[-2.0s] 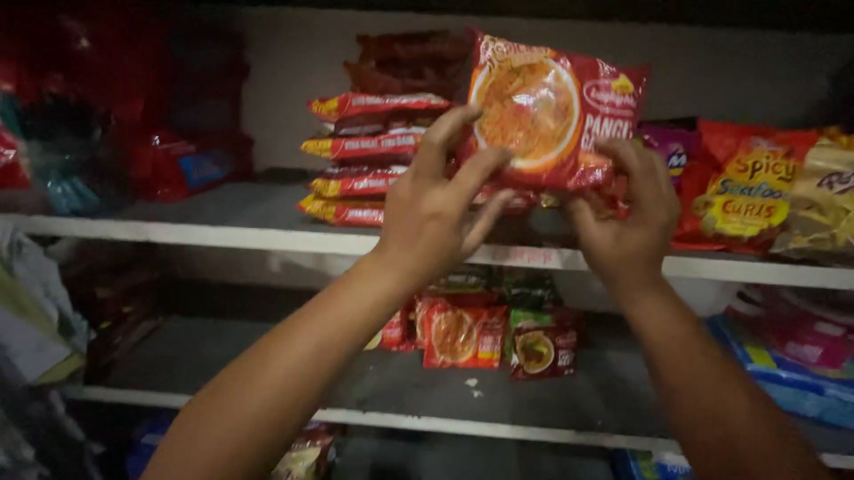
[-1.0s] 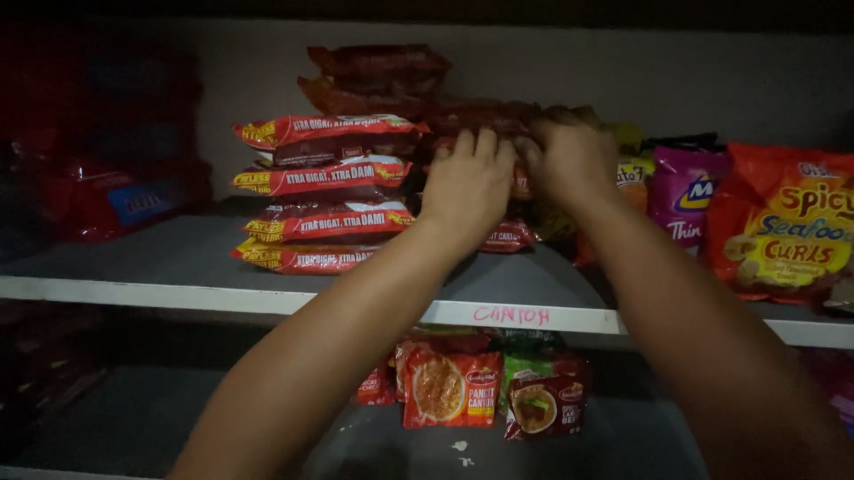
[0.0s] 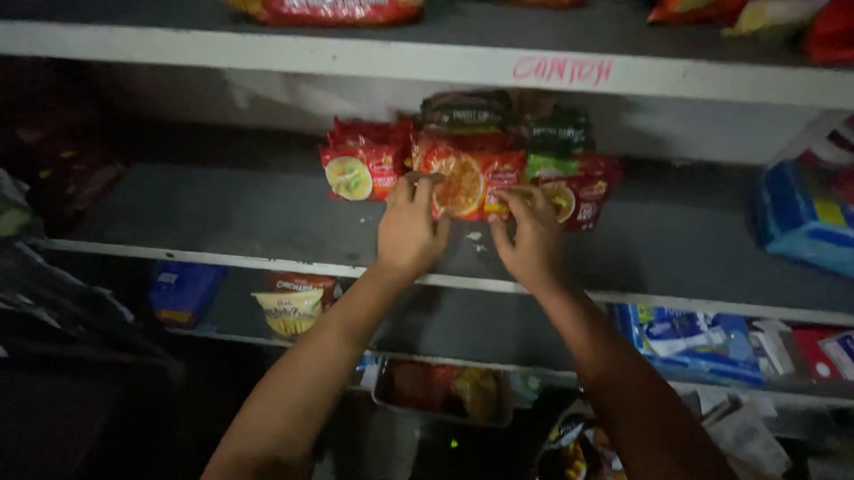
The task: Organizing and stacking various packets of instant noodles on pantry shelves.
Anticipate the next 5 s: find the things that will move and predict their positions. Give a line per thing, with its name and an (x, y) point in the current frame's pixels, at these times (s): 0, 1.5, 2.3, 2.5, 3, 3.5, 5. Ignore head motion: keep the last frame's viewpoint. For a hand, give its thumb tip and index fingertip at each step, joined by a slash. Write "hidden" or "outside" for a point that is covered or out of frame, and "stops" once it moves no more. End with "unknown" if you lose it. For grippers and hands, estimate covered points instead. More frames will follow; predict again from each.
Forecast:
orange Pancit Canton packet: (467, 183) outside outside (514, 29) stops
red Pancit Canton packet: hidden (455, 180) (455, 180) (455, 180) (455, 180) (434, 194) outside
left hand: (448, 214)/(442, 179) (501, 19)/outside (493, 49)/(483, 34) (456, 168)/(453, 152) (437, 235)/(414, 195) (430, 227)/(424, 209) outside
right hand: (496, 216)/(495, 190) (637, 88)/outside (573, 31)/outside (571, 141)/(573, 108) (467, 240)/(475, 210) (462, 240)/(467, 208) outside

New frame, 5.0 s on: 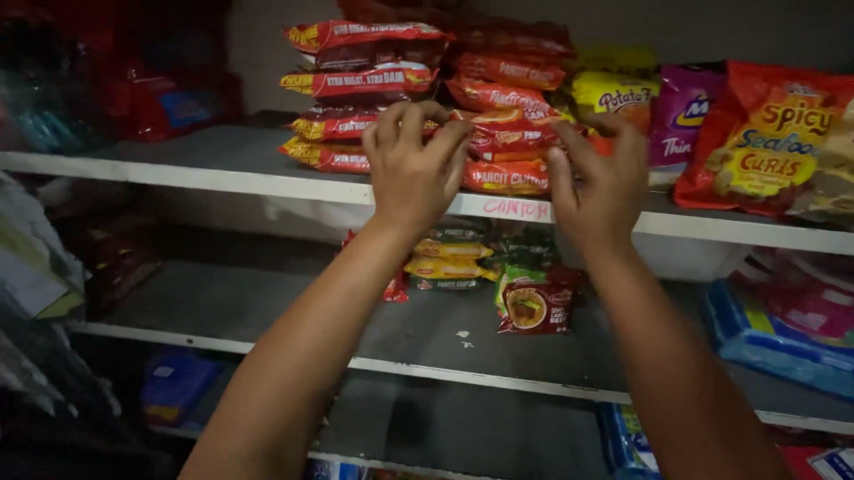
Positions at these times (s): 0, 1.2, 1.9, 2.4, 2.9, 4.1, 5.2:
red Pancit Canton packet: (504, 133) (483, 156) stops
red chicken noodle packet: (392, 284) (370, 289) (369, 312) (397, 340) (424, 335) (484, 111) hidden
red chicken noodle packet: hidden (364, 262) (351, 284) (367, 316) (403, 327) (403, 327) (427, 319)
red chicken noodle packet: hidden (355, 251) (334, 274) (335, 310) (373, 325) stops
left hand: (461, 141)/(465, 123) (368, 296)/(342, 245) (367, 315)/(375, 289) (390, 344)/(392, 309) (421, 338)/(375, 297) (452, 124)/(445, 94) (402, 344)/(381, 312)
right hand: (554, 151)/(559, 127) (382, 313)/(405, 272) (381, 332)/(403, 292) (422, 358)/(440, 316) (448, 350)/(469, 313) (512, 116)/(532, 89) (442, 337)/(466, 302)

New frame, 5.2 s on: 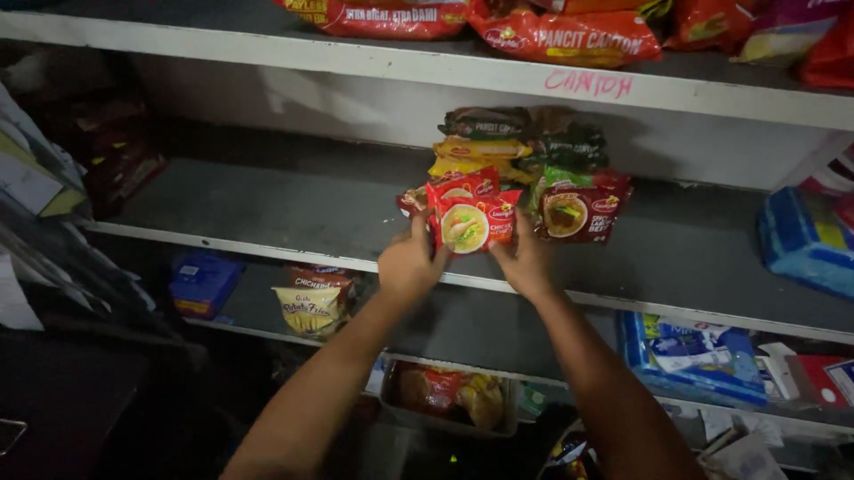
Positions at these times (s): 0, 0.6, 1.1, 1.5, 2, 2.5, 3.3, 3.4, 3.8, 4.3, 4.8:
red chicken noodle packet: (476, 221) (554, 168) outside outside hidden hidden hidden hidden outside stops
red chicken noodle packet: (463, 185) (463, 185) (463, 185) (463, 185) (463, 185) (461, 213) outside outside outside outside outside
maroon spicy beef noodle packet: (414, 201) (414, 201) (414, 201) (414, 201) (414, 201) (414, 201) (414, 201) (414, 201) (414, 201) (414, 201) (448, 210)
left hand: (450, 246)/(427, 211) (491, 185)/(469, 160) outside outside (467, 196)/(457, 179) (444, 240)/(426, 207) outside outside outside (557, 112)/(575, 77) (458, 247)/(422, 194)
right hand: (490, 242)/(519, 205) (573, 218)/(630, 172) outside outside (507, 206)/(511, 190) (475, 243)/(495, 204) outside outside outside (592, 101)/(608, 51) (469, 246)/(476, 214)

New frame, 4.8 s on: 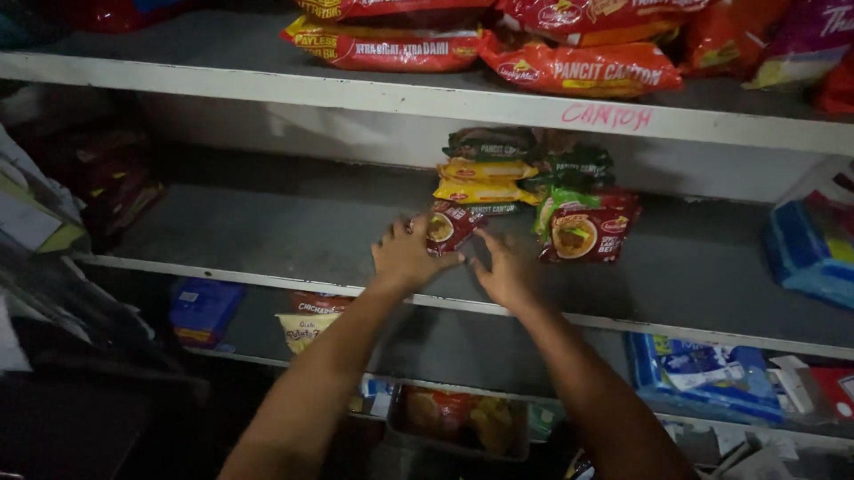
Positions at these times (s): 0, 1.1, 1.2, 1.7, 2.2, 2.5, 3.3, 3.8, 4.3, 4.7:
maroon spicy beef noodle packet: (451, 227) (461, 30) outside outside outside stops
maroon spicy beef noodle packet: (587, 233) (587, 233) (587, 233) (587, 233) (587, 233) (587, 233) (590, 252) (613, 249) (648, 259) (619, 263)
left hand: (462, 262)/(424, 210) (428, 73)/outside outside outside outside (592, 240)/(619, 215) (563, 260)/(547, 225) (578, 262)/(563, 230) (456, 216)/(416, 190) (458, 228)/(436, 190)
right hand: (473, 260)/(478, 229) (528, 105)/(571, 37) (565, 17)/outside outside outside (684, 151)/(702, 119) (596, 275)/(607, 248) (600, 268)/(634, 238) (541, 263)/(558, 226) (502, 275)/(514, 243)

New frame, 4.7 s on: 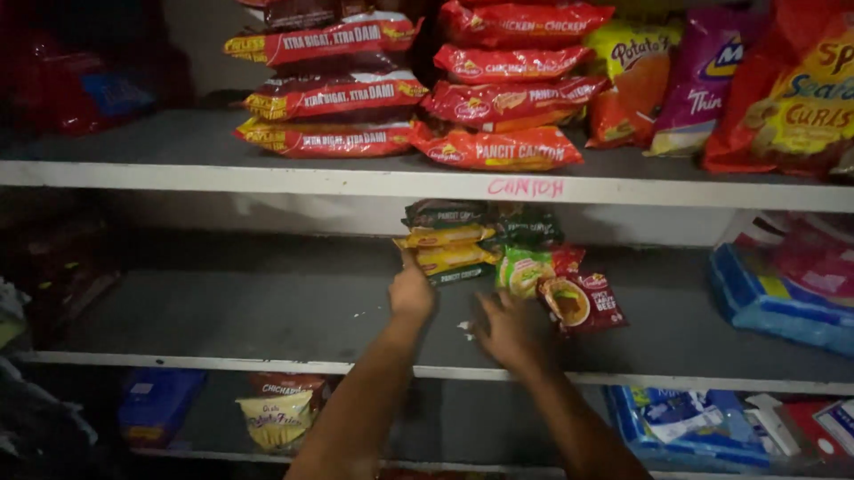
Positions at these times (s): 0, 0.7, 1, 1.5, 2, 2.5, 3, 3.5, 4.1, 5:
yellow Pancit Canton packet: (444, 237) (430, 282) (436, 288) (449, 240) outside outside outside stops
yellow Pancit Canton packet: (454, 257) (427, 325) (425, 325) (425, 325) (425, 325) (425, 325) (425, 325) (437, 310) (428, 310) outside
dark green Pancit Canton packet: (458, 275) (403, 371) stops
dark green Pancit Canton packet: (447, 215) (388, 274) stops
left hand: (426, 285)/(402, 251) (392, 350)/(398, 319) (394, 322)/(393, 274) (390, 303)/(384, 253) outside outside (358, 136)/(365, 100) (441, 346)/(417, 293) (396, 321)/(400, 308) outside
right hand: (471, 327)/(480, 295) (461, 310)/(468, 276) (472, 300)/(482, 293) (501, 287)/(522, 276) outside outside (435, 118)/(426, 72) (464, 313)/(471, 281) (464, 314)/(465, 297) outside

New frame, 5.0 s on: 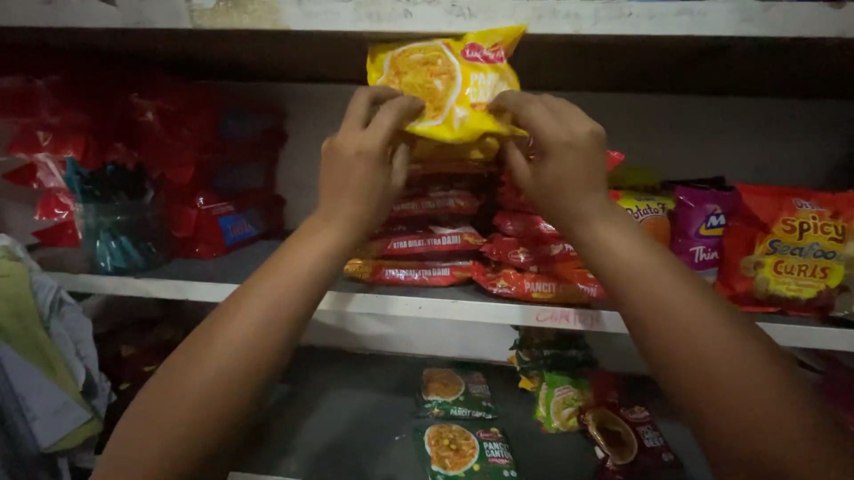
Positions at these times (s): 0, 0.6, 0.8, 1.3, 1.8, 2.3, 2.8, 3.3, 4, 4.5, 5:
yellow Pancit Canton packet: (447, 85) (452, 110) (454, 115) hidden hidden hidden (456, 104) (479, 109) (460, 120) (460, 120) hidden
dark green Pancit Canton packet: (467, 451) (467, 451) (467, 451) (467, 451) (474, 448) (514, 396) (607, 165) (524, 65) (444, 85) hidden hidden
left hand: (402, 139)/(416, 106) (418, 120)/(411, 95) (418, 139)/(411, 119) (468, 369)/(475, 354) outside/(453, 434) (483, 448)/(472, 412) (526, 187)/(505, 139) (453, 126)/(448, 95) (445, 129)/(417, 83) (458, 162)/(448, 121) (477, 396)/(480, 375)
right hand: (506, 132)/(503, 102) (507, 120)/(491, 101) (512, 135)/(505, 113) (504, 380)/(498, 363) outside/(491, 431) (535, 448)/(552, 395) (605, 208)/(632, 148) (538, 85)/(566, 39) (502, 109)/(508, 93) (508, 174)/(495, 149) (499, 399)/(498, 387)

